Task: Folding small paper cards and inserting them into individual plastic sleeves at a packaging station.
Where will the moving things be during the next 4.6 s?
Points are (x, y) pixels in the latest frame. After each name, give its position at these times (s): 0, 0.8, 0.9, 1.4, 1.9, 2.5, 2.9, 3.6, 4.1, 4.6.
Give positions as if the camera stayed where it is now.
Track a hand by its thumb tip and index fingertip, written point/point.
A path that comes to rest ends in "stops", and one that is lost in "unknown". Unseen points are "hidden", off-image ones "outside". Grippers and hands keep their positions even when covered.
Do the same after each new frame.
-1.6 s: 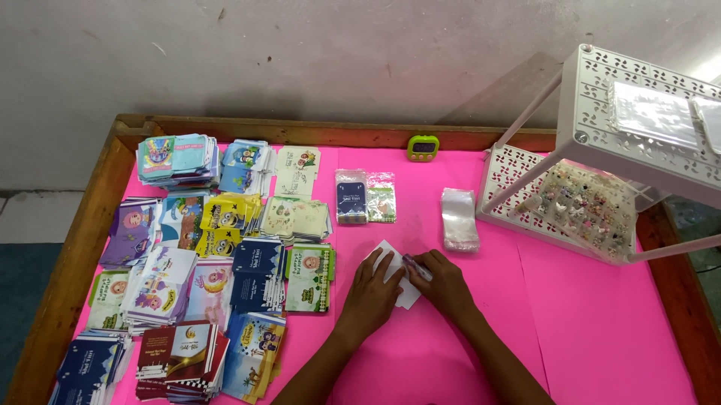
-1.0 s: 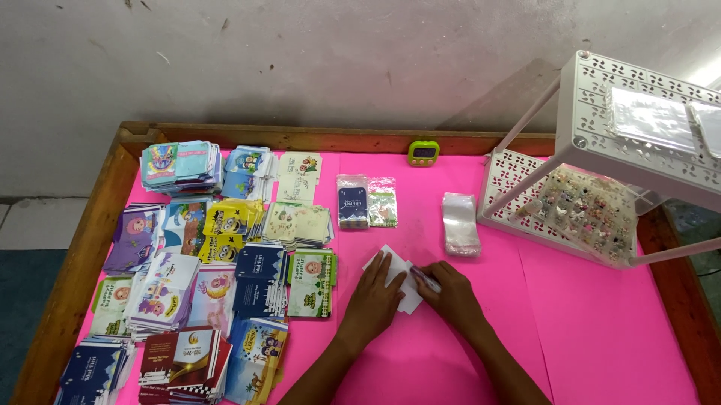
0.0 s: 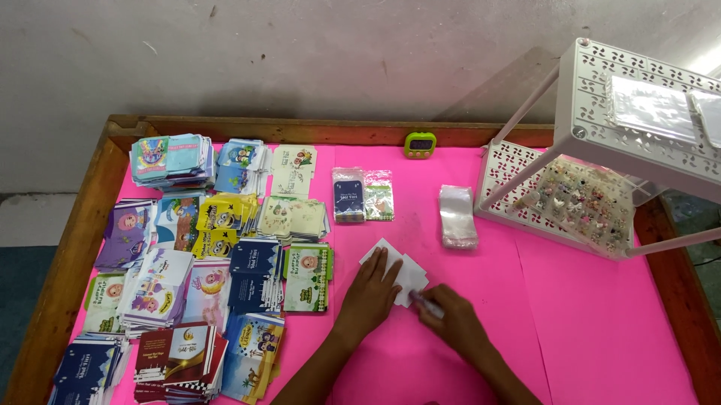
slim glue stick: (427, 305) (417, 270) (414, 266) (434, 303) (437, 292) (421, 271) (421, 273) (429, 303) (434, 299) (429, 278)
right hand: (416, 307)/(421, 300) (411, 273)/(413, 266) (405, 268)/(409, 263) (427, 306)/(427, 296) (431, 295)/(432, 287) (412, 273)/(416, 266) (413, 275)/(415, 268) (419, 308)/(421, 297) (422, 296)/(428, 295) (419, 280)/(424, 276)

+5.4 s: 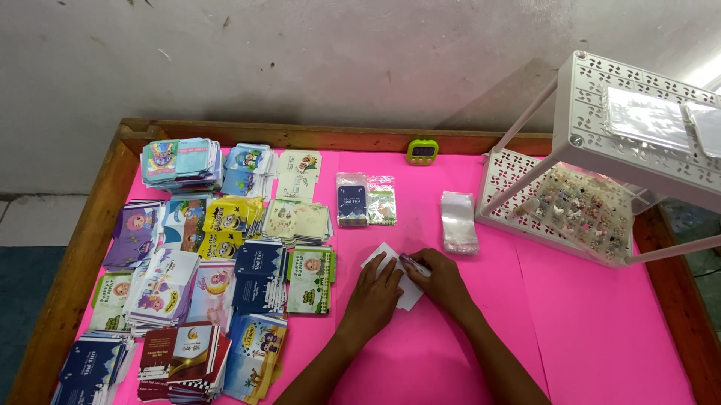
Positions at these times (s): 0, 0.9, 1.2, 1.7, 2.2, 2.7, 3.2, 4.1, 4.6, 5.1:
white and green paper card: (395, 276) (396, 273) (395, 273) (394, 274) (395, 275) (397, 274) (397, 274) (402, 277) (411, 282) (410, 277)
slim glue stick: (416, 266) (438, 296) (437, 293) (419, 271) (419, 272) (420, 323) (420, 322) (465, 275) (494, 245) (491, 242)
left hand: (399, 289)/(399, 274) (398, 289)/(399, 277) (398, 288)/(399, 278) (399, 289)/(400, 277) (400, 289)/(402, 277) (400, 289)/(402, 279) (398, 289)/(402, 278) (386, 299)/(411, 273) (418, 329)/(416, 288) (409, 304)/(414, 290)
right hand: (407, 268)/(410, 263) (429, 301)/(433, 292) (428, 295)/(432, 289) (411, 275)/(412, 267) (410, 274)/(414, 270) (410, 328)/(412, 320) (410, 326)/(413, 316) (466, 277)/(463, 257) (485, 248)/(490, 236) (434, 299)/(434, 289)

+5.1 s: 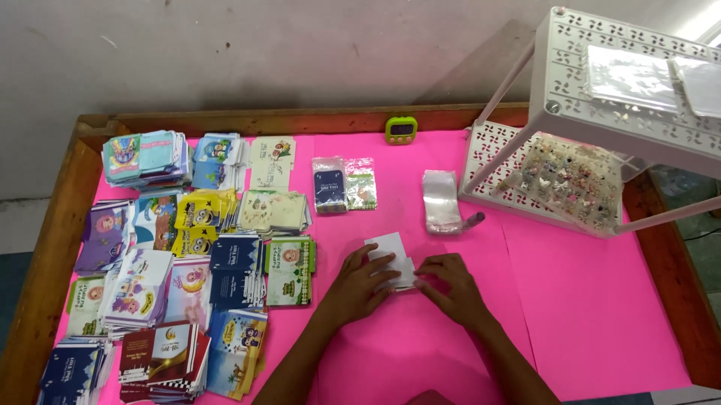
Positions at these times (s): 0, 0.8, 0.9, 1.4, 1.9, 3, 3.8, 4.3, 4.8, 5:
left hand: (391, 289)/(396, 275) (388, 289)/(395, 286) (388, 289)/(396, 287) (387, 290)/(396, 287) (387, 289)/(398, 288) (378, 295)/(395, 289) (377, 295)/(391, 282) stops
right hand: (416, 283)/(416, 272) (411, 280)/(415, 277) (411, 280)/(415, 277) (414, 273)/(415, 271) (409, 281)/(413, 270) (416, 282)/(416, 271) (388, 300)/(396, 310) (400, 296)/(407, 306) (421, 290)/(427, 300) (419, 288)/(427, 298)

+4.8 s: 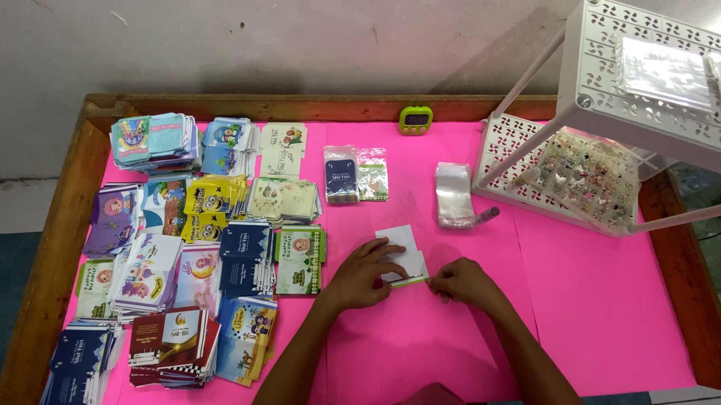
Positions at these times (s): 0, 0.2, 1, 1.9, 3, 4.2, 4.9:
white and green paper card: (400, 255) (399, 255) (400, 256) (399, 255) (400, 270) stops
left hand: (387, 288)/(403, 277) (387, 286)/(402, 278) (384, 288)/(402, 266) (384, 289)/(400, 262) (396, 275)/(397, 264) (396, 266)/(406, 251) (397, 268)/(406, 252)
right hand: (431, 284)/(437, 294) (430, 282)/(438, 293) (410, 287)/(417, 296) (396, 292)/(401, 301) (424, 273)/(430, 246) (425, 274)/(424, 252) (427, 277)/(421, 251)

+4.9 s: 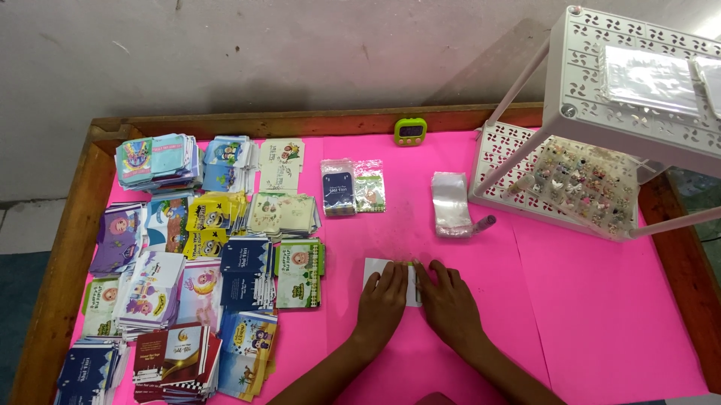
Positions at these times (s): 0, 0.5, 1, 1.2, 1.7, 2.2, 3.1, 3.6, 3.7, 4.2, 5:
right hand: (426, 290)/(419, 264) (427, 283)/(419, 260) (433, 287)/(420, 262) (434, 287)/(419, 264) (432, 268)/(426, 256) (401, 262)/(413, 277) (427, 265)/(437, 277) (405, 263)/(414, 276) (409, 263)/(418, 275) (429, 265)/(437, 278) (429, 265)/(438, 280)

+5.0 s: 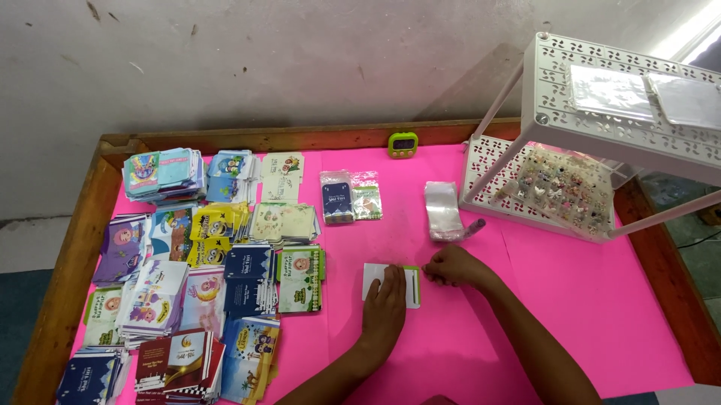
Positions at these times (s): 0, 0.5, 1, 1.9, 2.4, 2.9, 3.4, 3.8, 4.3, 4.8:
white and green paper card: (391, 286) (392, 287) (393, 251) (416, 245) (412, 241) (412, 240) (411, 251) (416, 254) (417, 255) (407, 249)
left hand: (394, 295)/(399, 268) (389, 294)/(397, 269) (425, 298)/(419, 298) (404, 273)/(397, 276) (403, 272)/(399, 276) (395, 265)/(393, 250) (399, 268)/(399, 252) (406, 274)/(405, 260) (406, 276)/(408, 267) (396, 267)/(398, 258)
right hand: (425, 268)/(434, 282) (413, 275)/(423, 273) (422, 257)/(419, 240) (417, 268)/(421, 268) (427, 256)/(421, 266) (445, 258)/(432, 241) (433, 261)/(423, 249) (421, 266)/(421, 259) stops

